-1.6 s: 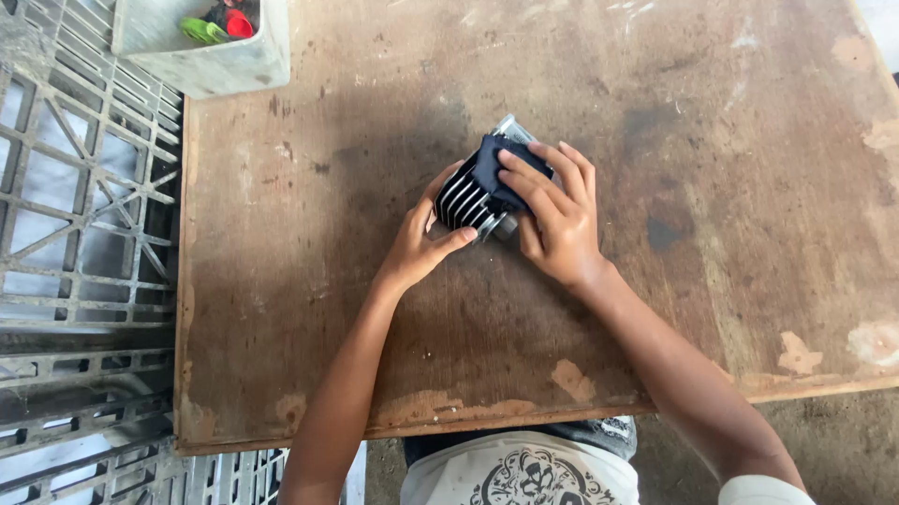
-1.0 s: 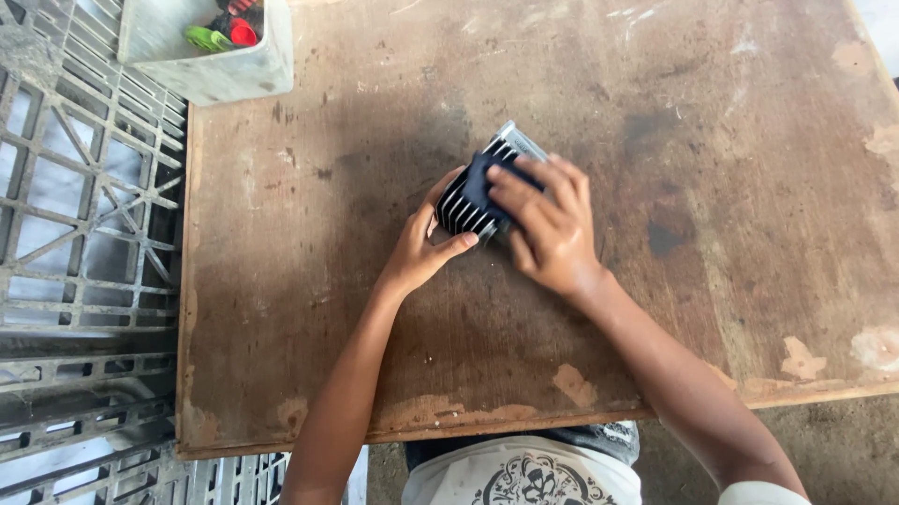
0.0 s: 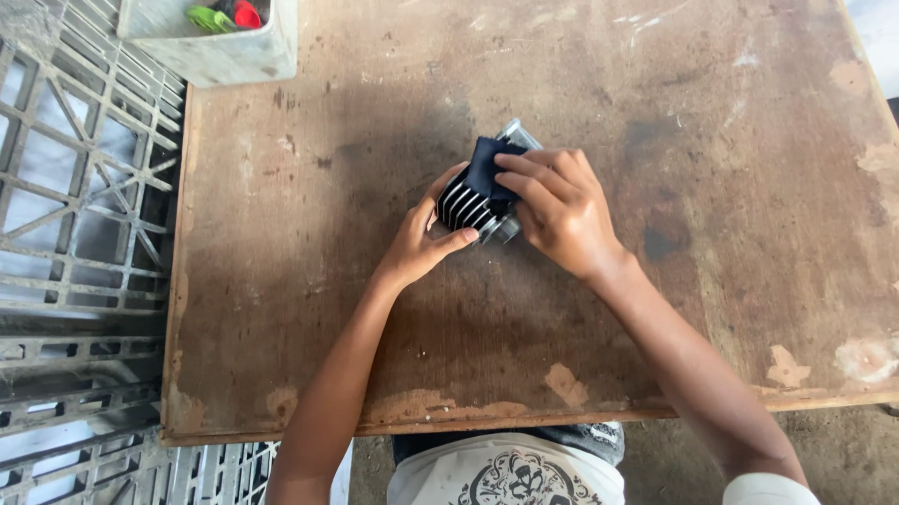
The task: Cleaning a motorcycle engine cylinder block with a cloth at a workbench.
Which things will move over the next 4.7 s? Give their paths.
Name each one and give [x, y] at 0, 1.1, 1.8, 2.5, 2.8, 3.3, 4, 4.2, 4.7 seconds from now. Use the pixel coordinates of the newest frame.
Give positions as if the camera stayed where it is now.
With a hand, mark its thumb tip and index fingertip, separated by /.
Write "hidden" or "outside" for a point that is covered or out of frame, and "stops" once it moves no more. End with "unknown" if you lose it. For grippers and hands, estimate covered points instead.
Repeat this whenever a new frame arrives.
dark blue cloth: [499, 170] [485, 180] [474, 198] [488, 183] [479, 194] [499, 173] [497, 181] [476, 199] [490, 192]
right hand: [526, 183]/[498, 178] [486, 218]/[481, 184] [477, 245]/[458, 198] [484, 235]/[474, 180] [477, 247]/[467, 193] [494, 228]/[489, 168] [491, 233]/[484, 175] [479, 245]/[465, 200] [491, 245]/[477, 194]

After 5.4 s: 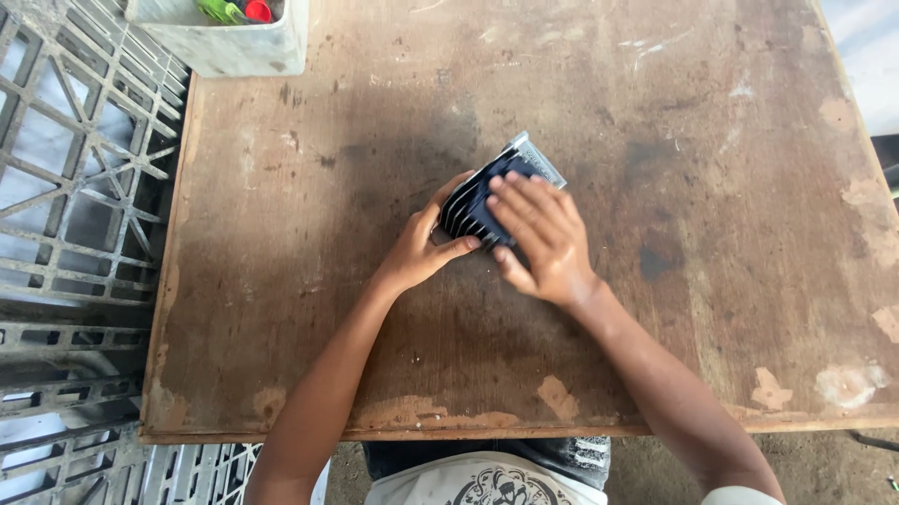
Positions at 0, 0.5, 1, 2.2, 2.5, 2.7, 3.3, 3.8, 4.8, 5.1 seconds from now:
dark blue cloth: [501, 198] [494, 204] [517, 187] [486, 209] [502, 197] [513, 188] [493, 204] [513, 180] [518, 179] [515, 189]
right hand: [496, 247]/[487, 198] [495, 247]/[483, 202] [507, 233]/[502, 187] [480, 260]/[473, 214] [497, 247]/[488, 198] [510, 230]/[499, 185] [484, 252]/[479, 198] [500, 233]/[501, 171] [512, 227]/[509, 169] [511, 230]/[502, 181]

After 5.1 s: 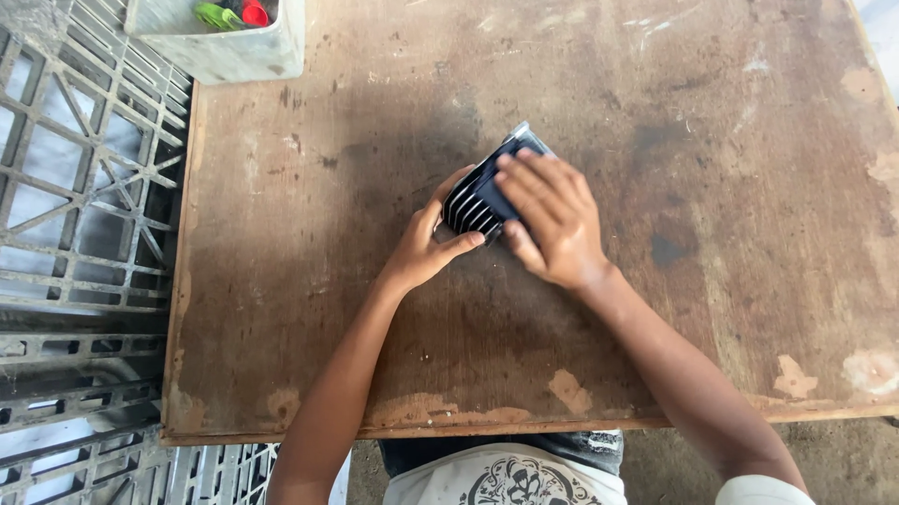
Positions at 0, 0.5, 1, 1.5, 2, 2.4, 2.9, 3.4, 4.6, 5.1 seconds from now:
dark blue cloth: [511, 181] [504, 192] [502, 190] [511, 186] [501, 195] [516, 181] [510, 188] [517, 179] [498, 199] [515, 183]
right hand: [509, 223]/[498, 173] [499, 238]/[490, 187] [499, 232]/[488, 186] [504, 234]/[497, 183] [498, 239]/[487, 191] [508, 225]/[500, 176] [500, 235]/[494, 184] [509, 221]/[500, 172] [490, 244]/[482, 197] [509, 227]/[498, 179]

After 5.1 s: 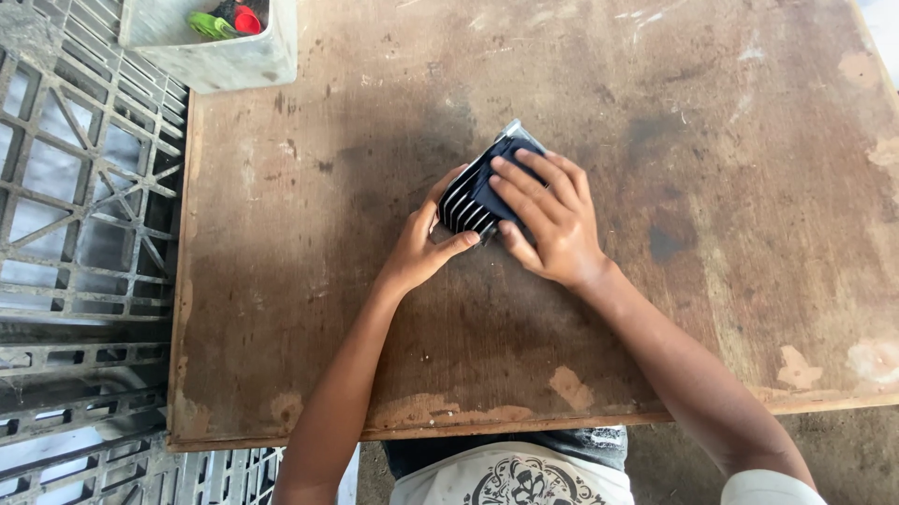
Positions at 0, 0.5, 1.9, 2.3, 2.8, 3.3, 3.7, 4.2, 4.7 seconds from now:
dark blue cloth: [506, 180] [506, 182] [502, 185] [490, 196] [510, 172] [501, 181] [493, 188] [517, 161] [509, 179]
right hand: [501, 224]/[490, 177] [499, 224]/[488, 180] [502, 227]/[485, 187] [488, 242]/[474, 196] [506, 216]/[494, 165] [490, 237]/[484, 180] [482, 241]/[477, 184] [513, 202]/[509, 146] [502, 230]/[494, 177]

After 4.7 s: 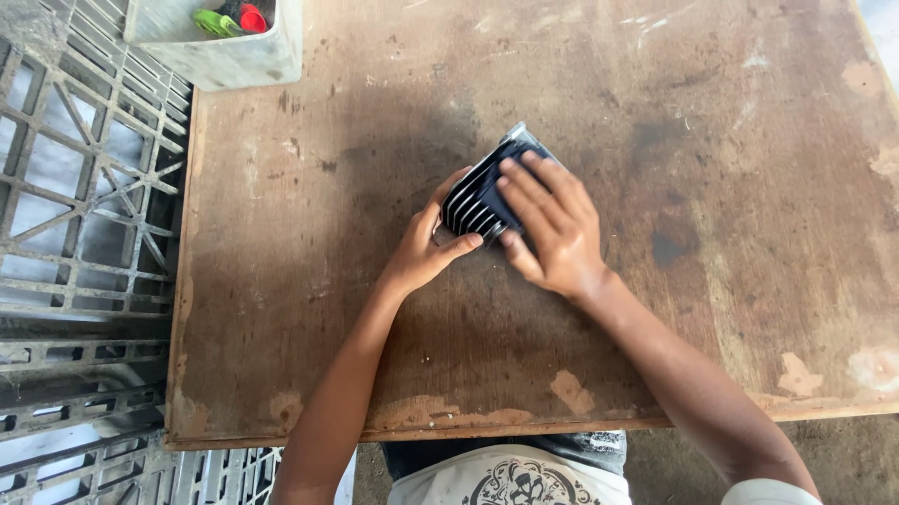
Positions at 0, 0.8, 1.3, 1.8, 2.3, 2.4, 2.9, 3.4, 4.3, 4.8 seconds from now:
dark blue cloth: [513, 182] [487, 203] [510, 173] [517, 175] [521, 154] [524, 157] [515, 171] [517, 176] [486, 206] [514, 176]
right hand: [505, 234]/[498, 180] [483, 248]/[474, 197] [509, 211]/[498, 160] [506, 215]/[504, 161] [518, 186]/[514, 135] [516, 196]/[518, 139] [503, 210]/[505, 150] [505, 222]/[505, 165] [483, 247]/[470, 203] [511, 220]/[490, 175]

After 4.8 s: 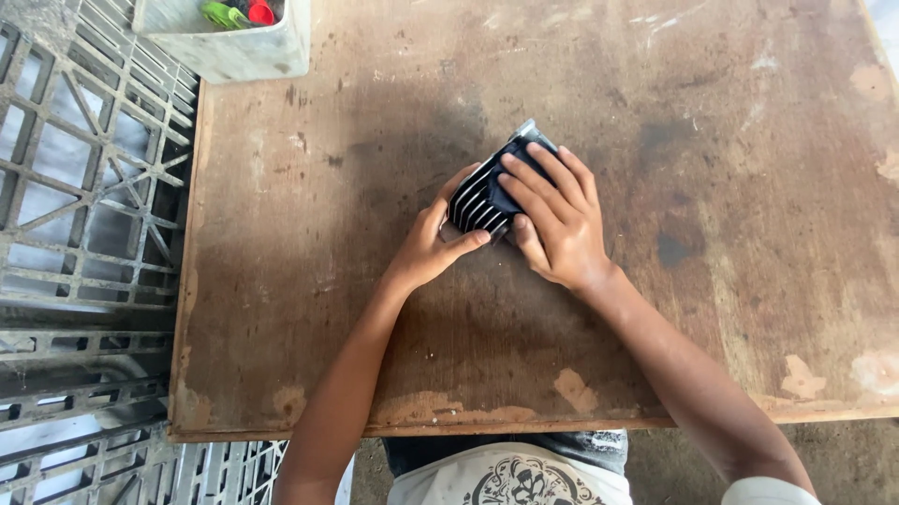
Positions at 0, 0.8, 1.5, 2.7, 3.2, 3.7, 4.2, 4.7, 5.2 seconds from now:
dark blue cloth: [523, 174] [533, 175] [524, 169] [496, 185] [524, 164] [492, 187] [487, 194] [539, 156] [508, 181]
right hand: [519, 218]/[499, 173] [532, 213]/[512, 175] [540, 213]/[512, 184] [493, 242]/[496, 210] [514, 212]/[523, 186] [487, 251]/[493, 220] [489, 245]/[480, 200] [528, 211]/[526, 152] [493, 249]/[492, 190]

